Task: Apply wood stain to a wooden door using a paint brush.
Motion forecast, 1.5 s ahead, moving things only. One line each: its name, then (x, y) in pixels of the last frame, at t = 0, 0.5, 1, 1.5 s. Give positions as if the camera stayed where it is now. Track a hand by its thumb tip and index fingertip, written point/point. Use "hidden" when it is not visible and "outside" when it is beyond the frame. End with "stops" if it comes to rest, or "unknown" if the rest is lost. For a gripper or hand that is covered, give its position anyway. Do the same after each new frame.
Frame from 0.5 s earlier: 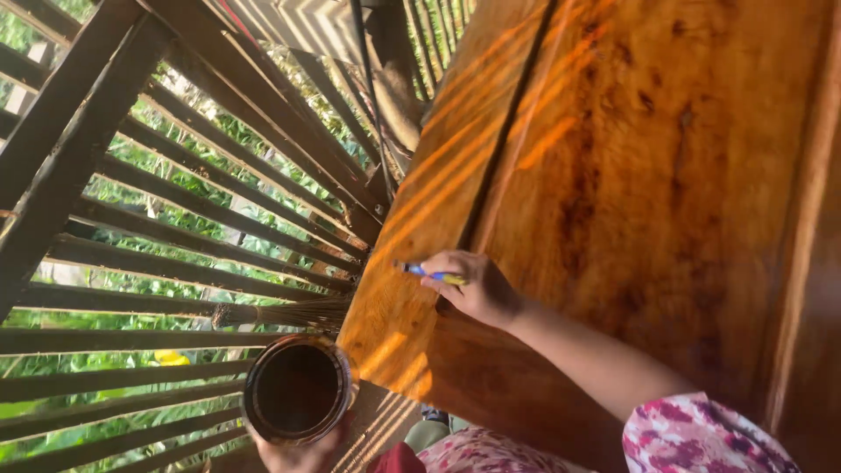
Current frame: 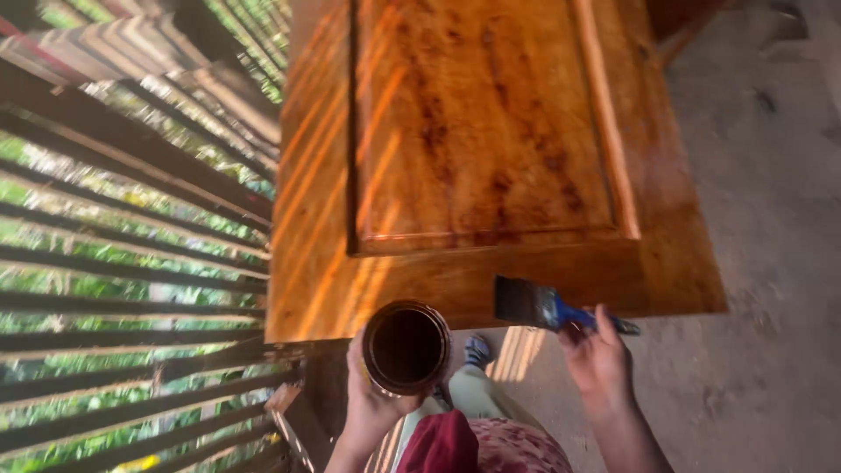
open can of wood stain: (406, 348) (640, 356) (822, 309) (815, 176)
blue-handled paint brush: (552, 309) (809, 400) outside outside
left hand: (425, 387)/(361, 326) (631, 393)/(600, 316) (811, 356)/(776, 275) (824, 220)/(772, 162)
right hand: (603, 310)/(583, 312) outside/(833, 416) outside outside

